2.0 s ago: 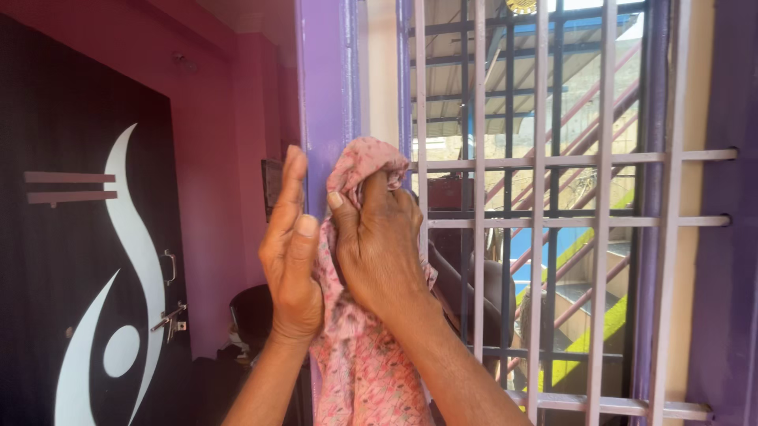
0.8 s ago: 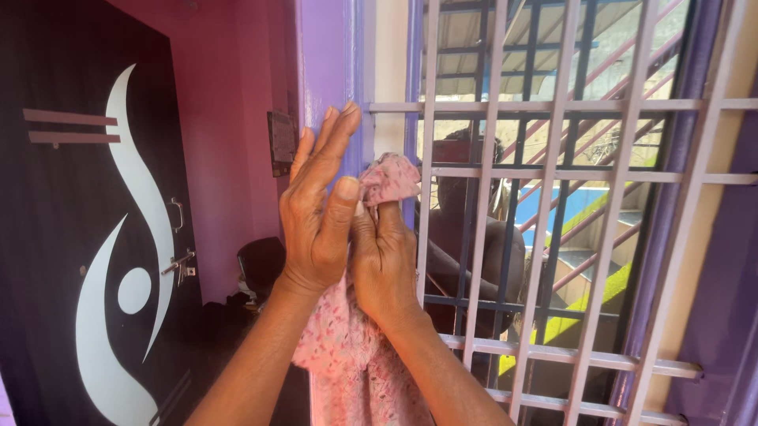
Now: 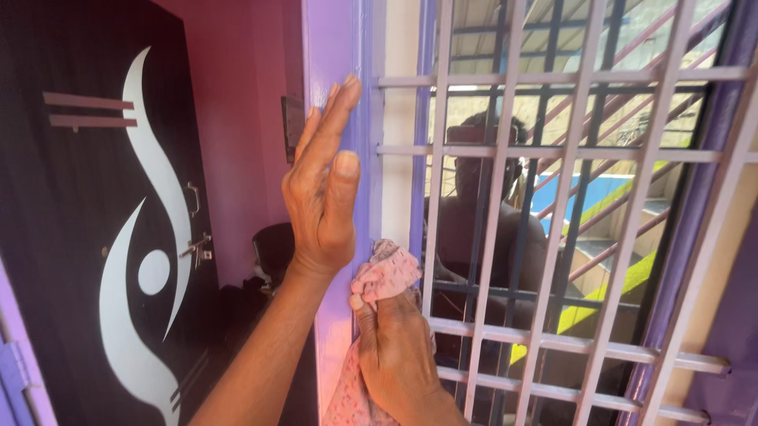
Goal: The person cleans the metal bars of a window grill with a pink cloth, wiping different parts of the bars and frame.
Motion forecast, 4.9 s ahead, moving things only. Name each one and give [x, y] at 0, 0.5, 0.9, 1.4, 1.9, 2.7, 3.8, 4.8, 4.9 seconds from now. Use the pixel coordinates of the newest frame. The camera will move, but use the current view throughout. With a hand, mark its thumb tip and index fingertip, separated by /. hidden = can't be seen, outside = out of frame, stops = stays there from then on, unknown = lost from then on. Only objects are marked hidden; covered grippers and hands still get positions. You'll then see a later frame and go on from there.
pink patterned cloth: [377, 296] [383, 289] [372, 301] [409, 316] [472, 296] [482, 312] [485, 305] [457, 383] [458, 395]
left hand: [348, 158]/[352, 97] [353, 162]/[357, 97] [340, 148]/[355, 102] [394, 234]/[381, 182] [441, 210]/[424, 162] [458, 187]/[461, 152] [456, 169]/[424, 139] [450, 266]/[460, 229] [454, 268]/[469, 232]
right hand: [358, 296]/[362, 275] [362, 296]/[358, 286] [364, 272]/[358, 261] [423, 176]/[379, 182] [576, 116]/[594, 83] [535, 145]/[541, 123] [527, 125]/[537, 126] [537, 129]/[543, 128] [537, 132]/[544, 125]

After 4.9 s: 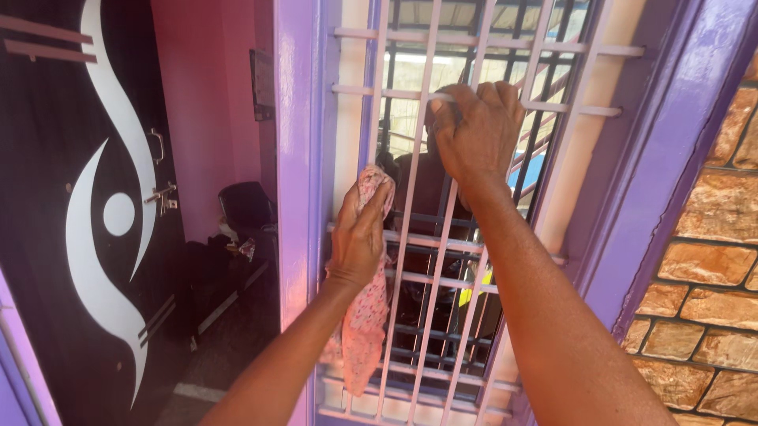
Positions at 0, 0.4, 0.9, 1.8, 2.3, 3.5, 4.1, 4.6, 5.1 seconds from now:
pink patterned cloth: [368, 293] [378, 230] [375, 258] [374, 293] [410, 244] [410, 263] [416, 285] [423, 231] [414, 291]
left hand: [375, 205]/[384, 177] [379, 118]/[394, 98] [375, 163]/[389, 139] [369, 207]/[385, 189] [412, 125]/[398, 81] [424, 166]/[423, 129] [396, 205]/[388, 169] [416, 101]/[394, 51] [402, 216]/[400, 166]
right hand: [438, 104]/[447, 98] [431, 107]/[448, 93] [438, 97]/[447, 94] [433, 101]/[447, 97] [442, 96]/[463, 52] [448, 87]/[474, 47] [441, 91]/[477, 48] [433, 97]/[478, 46] [443, 105]/[474, 62]

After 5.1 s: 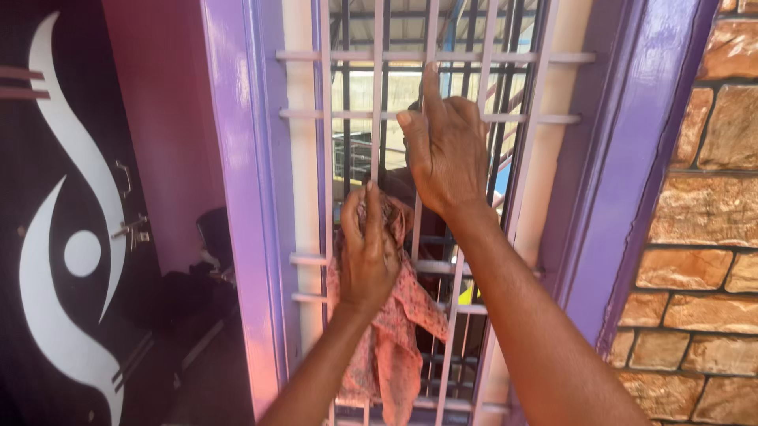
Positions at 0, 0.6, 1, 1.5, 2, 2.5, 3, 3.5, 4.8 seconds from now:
pink patterned cloth: [393, 310] [390, 268] [380, 277] [377, 290] [450, 248] [422, 277] [418, 261] [415, 285] [423, 307]
left hand: [376, 231]/[368, 181] [390, 153]/[362, 112] [363, 164]/[356, 118] [352, 210]/[346, 165] [385, 155]/[398, 128] [387, 131]/[373, 83] [398, 128]/[401, 107] [400, 130]/[397, 104] [390, 126]/[396, 104]
right hand: [403, 116]/[433, 69] [404, 106]/[427, 57] [396, 108]/[425, 57] [383, 131]/[425, 69] [463, 153]/[472, 125] [409, 261]/[406, 217] [426, 173]/[411, 156] [419, 230]/[398, 218] [412, 240]/[397, 231]

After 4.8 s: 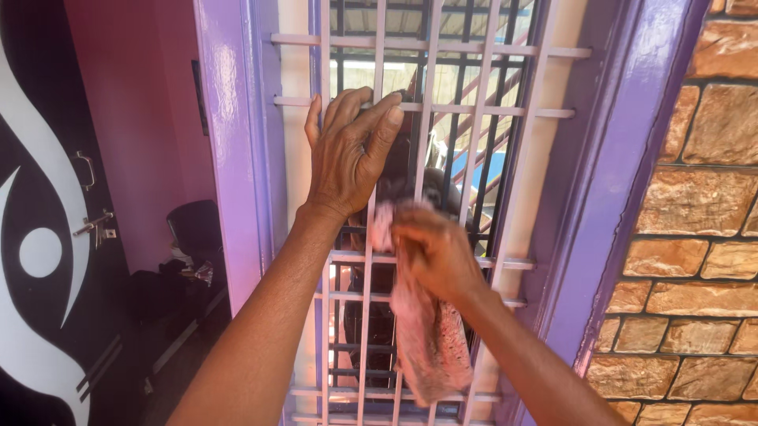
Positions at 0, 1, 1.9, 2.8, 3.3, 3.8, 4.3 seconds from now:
pink patterned cloth: [422, 305] [424, 272] [444, 217] [452, 210] [436, 241] [421, 294] [425, 273]
left hand: [394, 116]/[397, 96] [393, 117]/[397, 102] [422, 140]/[422, 115] [418, 182]/[427, 206] [413, 188]/[437, 182] [413, 192]/[424, 174] [414, 183]/[421, 200]
right hand: [410, 237]/[395, 227] [425, 185]/[397, 175] [478, 143]/[494, 110] [468, 120]/[471, 110] [466, 128]/[481, 129] [444, 223]/[461, 232] [450, 184]/[456, 190]

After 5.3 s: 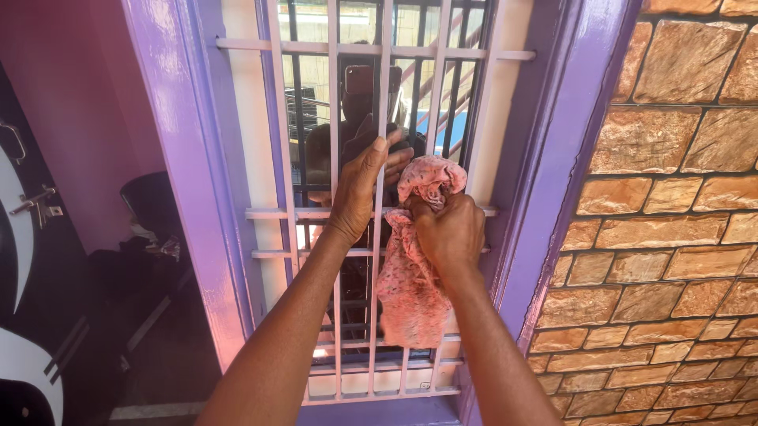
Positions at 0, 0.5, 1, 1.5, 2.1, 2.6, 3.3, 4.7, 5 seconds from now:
pink patterned cloth: [412, 258] [407, 252] [463, 178] [459, 189] [437, 249] [457, 266] [437, 275] [440, 261] [413, 281]
left hand: [374, 141]/[397, 132] [380, 143]/[405, 133] [380, 142]/[401, 138] [387, 149]/[401, 144] [383, 144]/[400, 140] [391, 150]/[397, 139] [410, 161]/[395, 138] [402, 139]/[418, 148] [443, 166]/[446, 170]
right hand: [417, 201]/[433, 222] [430, 156]/[445, 137] [512, 65]/[501, 68] [497, 59]/[492, 78] [461, 195]/[468, 191] [465, 217]/[484, 168] [450, 202]/[457, 183] [469, 195]/[483, 171] [434, 236]/[446, 217]

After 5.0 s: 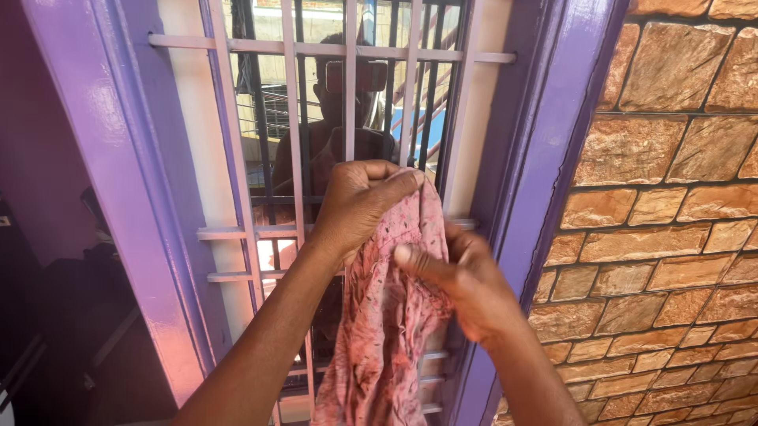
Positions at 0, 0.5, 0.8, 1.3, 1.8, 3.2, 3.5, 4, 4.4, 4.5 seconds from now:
pink patterned cloth: [388, 302] [432, 310] [442, 342] [408, 345] [423, 344] [431, 347] [450, 345] [449, 339] [429, 363] [417, 374]
left hand: [419, 177]/[424, 181] [420, 190]/[422, 180] [408, 194]/[393, 154] [393, 187]/[374, 148] [378, 204]/[385, 197] [393, 236]/[371, 197] [393, 232]/[372, 196] [383, 239]/[365, 199] [371, 238]/[371, 198] [365, 236]/[370, 196]
right hand: [411, 252]/[426, 230] [444, 214]/[443, 183] [412, 249]/[422, 224] [417, 253]/[414, 209] [436, 265]/[438, 236] [454, 270]/[455, 233] [453, 248]/[456, 222] [457, 264]/[477, 224] [447, 279]/[463, 233] [432, 290]/[451, 239]

